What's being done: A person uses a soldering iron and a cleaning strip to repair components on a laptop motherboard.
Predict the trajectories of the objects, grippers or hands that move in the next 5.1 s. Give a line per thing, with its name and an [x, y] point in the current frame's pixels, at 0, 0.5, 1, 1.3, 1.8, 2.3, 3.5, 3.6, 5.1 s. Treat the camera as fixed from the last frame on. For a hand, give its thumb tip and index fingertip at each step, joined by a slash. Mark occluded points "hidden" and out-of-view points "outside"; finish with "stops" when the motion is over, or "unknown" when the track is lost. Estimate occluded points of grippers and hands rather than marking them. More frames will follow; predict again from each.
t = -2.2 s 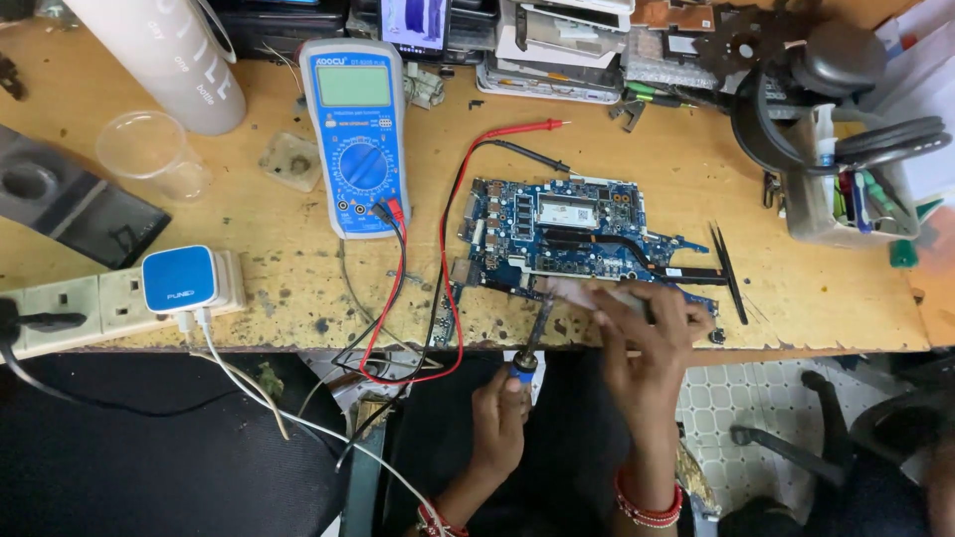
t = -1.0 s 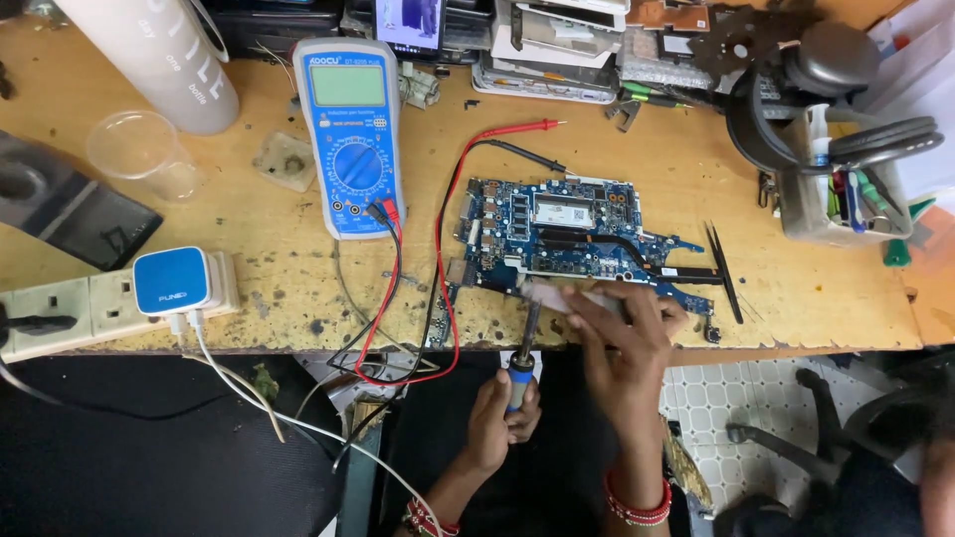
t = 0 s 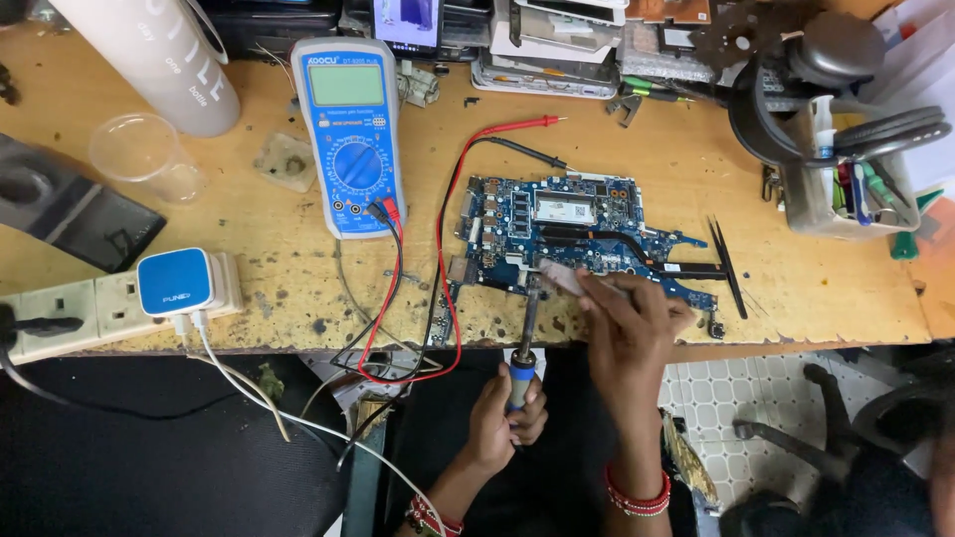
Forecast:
curved gray-pink cleaning strip: [597, 289] [584, 303] [594, 289] [594, 286] [573, 305] [604, 284] [582, 294] [591, 291] [613, 304]
right hand: [583, 296]/[585, 276] [587, 315]/[582, 288] [585, 294]/[583, 272] [577, 291]/[582, 269] [561, 314]/[558, 287] [590, 284]/[594, 264] [573, 302]/[574, 283] [586, 301]/[582, 282] [600, 310]/[603, 293]

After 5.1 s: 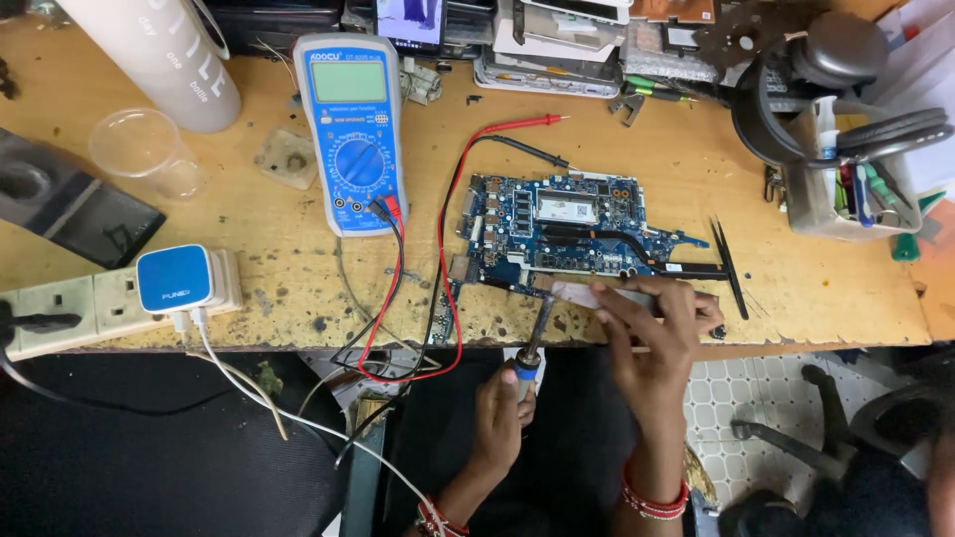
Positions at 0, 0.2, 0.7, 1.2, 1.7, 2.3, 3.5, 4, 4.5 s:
curved gray-pink cleaning strip: [612, 300] [602, 296] [612, 298] [640, 297] [643, 297] [590, 300] [610, 288] [589, 293] [593, 290]
left hand: [510, 375]/[533, 399] [508, 375]/[530, 395] [519, 378]/[531, 393] [519, 379]/[529, 393] [523, 381]/[529, 392] [536, 383]/[543, 386] stops
right hand: [599, 305]/[602, 288] [593, 300]/[591, 284] [596, 303]/[599, 286] [623, 301]/[625, 285] [629, 295]/[631, 275] [577, 308]/[579, 288] [596, 290]/[596, 282] [583, 295]/[574, 281] [590, 293]/[581, 277]

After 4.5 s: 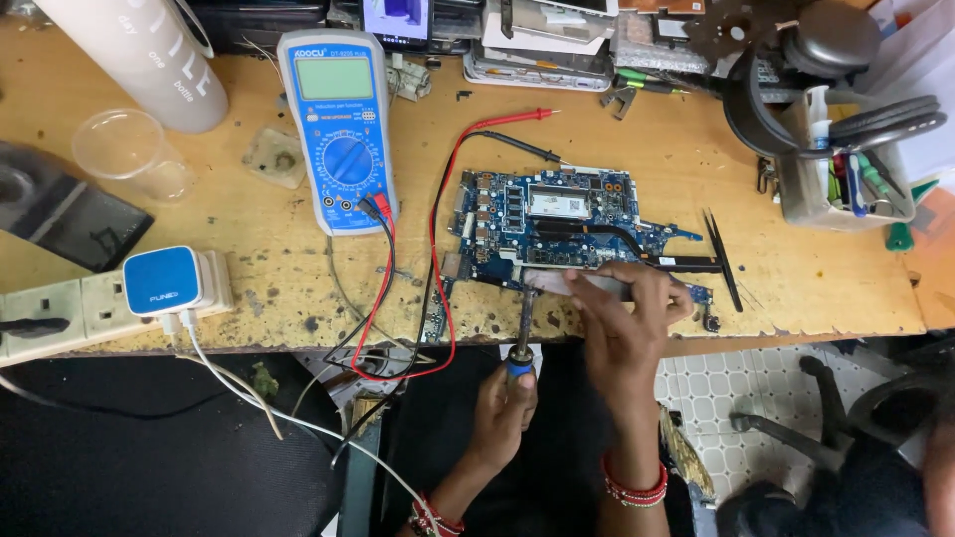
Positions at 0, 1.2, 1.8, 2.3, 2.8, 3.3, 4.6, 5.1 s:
curved gray-pink cleaning strip: [586, 285] [627, 286] [630, 281] [605, 282] [582, 289] [638, 286] [620, 294] [627, 288]
right hand: [583, 289]/[574, 273] [612, 288]/[615, 266] [621, 281]/[622, 263] [592, 286]/[590, 273] [576, 292]/[569, 278] [624, 293]/[625, 275] [608, 299]/[608, 279] [617, 288]/[616, 272]

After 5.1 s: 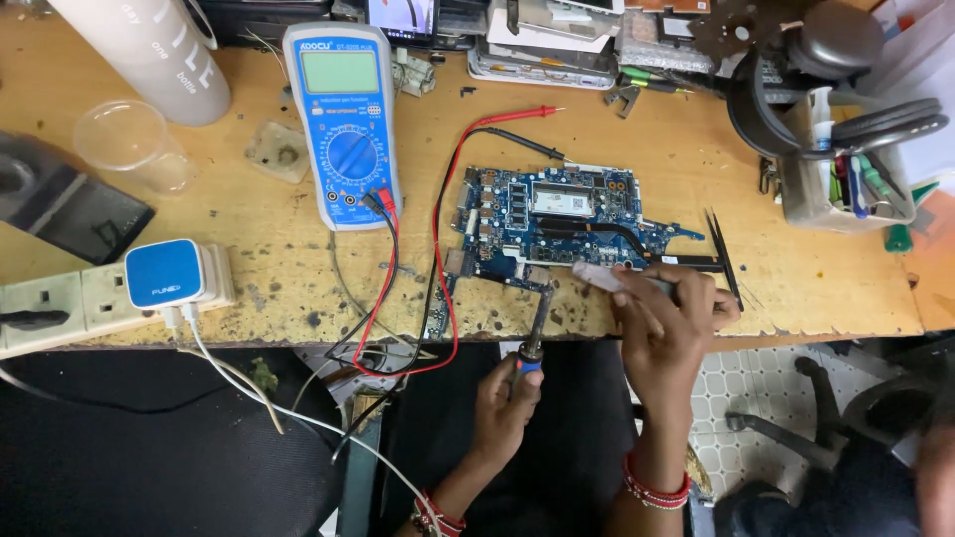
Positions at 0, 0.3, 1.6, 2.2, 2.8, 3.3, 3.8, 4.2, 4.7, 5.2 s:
blue soldering iron: [528, 359] [528, 360] [528, 359] [515, 364] [514, 356] [527, 353] [544, 363] [658, 272] [645, 225] [657, 237]
curved gray-pink cleaning strip: [631, 286] [584, 293] [575, 290] [598, 286] [652, 264] [720, 214] stops
left hand: [536, 376]/[539, 380] [534, 376]/[542, 384] [525, 370]/[541, 384] [497, 352]/[528, 390] [495, 344]/[526, 378] [527, 362]/[552, 370] [533, 377]/[578, 362] [542, 375]/[570, 365] [517, 359]/[531, 362] [525, 366]/[526, 360]
right hand: [622, 286]/[621, 270] [572, 301]/[570, 277] [565, 297]/[561, 274] [590, 292]/[590, 265] [649, 263]/[650, 242] [659, 304]/[661, 291] [536, 412]/[538, 396] [671, 342]/[695, 323] [633, 249]/[662, 248] [647, 257]/[664, 252]

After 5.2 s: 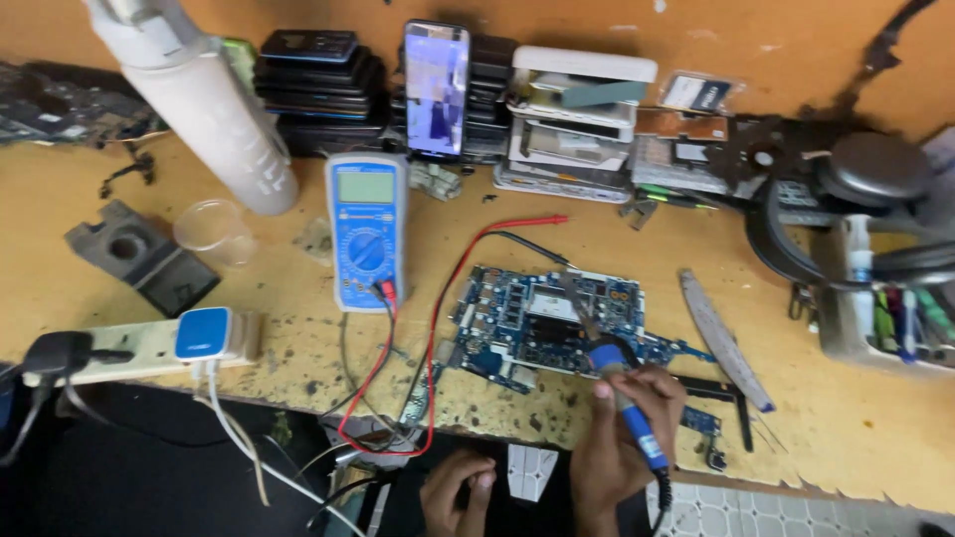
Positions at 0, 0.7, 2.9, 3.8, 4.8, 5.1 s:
blue soldering iron: [609, 362] [608, 331] [607, 338] [581, 360] [558, 392] [554, 391]
black tweezers: [743, 415] [743, 415] hidden [401, 329] stops
left hand: [487, 471]/[493, 465] outside outside/[680, 534] [401, 328]/[399, 315] stops
right hand: [598, 382]/[613, 379] [597, 372]/[598, 355] [593, 374]/[613, 362] [580, 386]/[607, 383] [578, 402]/[599, 397] [573, 399]/[594, 398]

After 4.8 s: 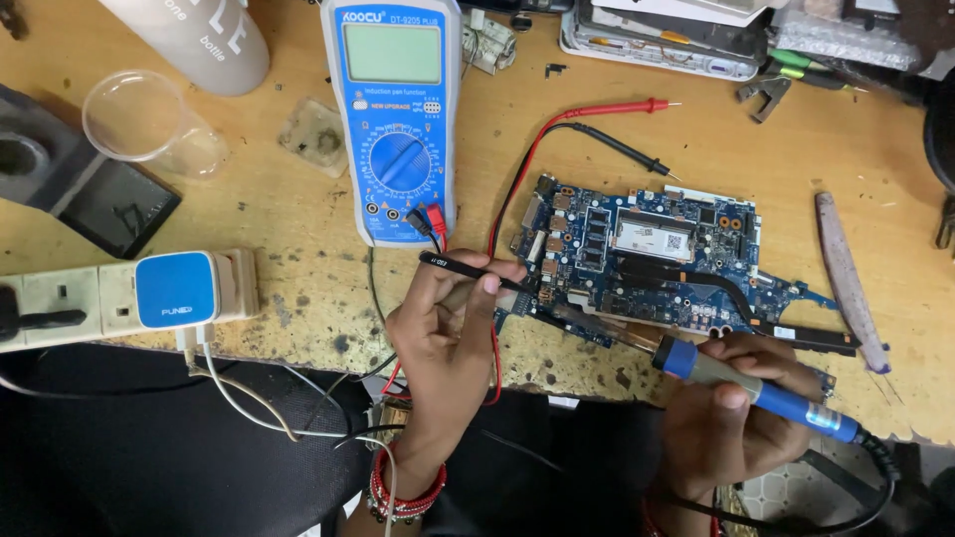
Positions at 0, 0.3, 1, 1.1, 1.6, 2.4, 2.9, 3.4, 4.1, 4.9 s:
right hand: [736, 386]/[750, 371] [730, 382]/[743, 372] [723, 385]/[739, 372] [723, 384]/[740, 373] [720, 389]/[736, 376] [716, 392]/[733, 381] stops

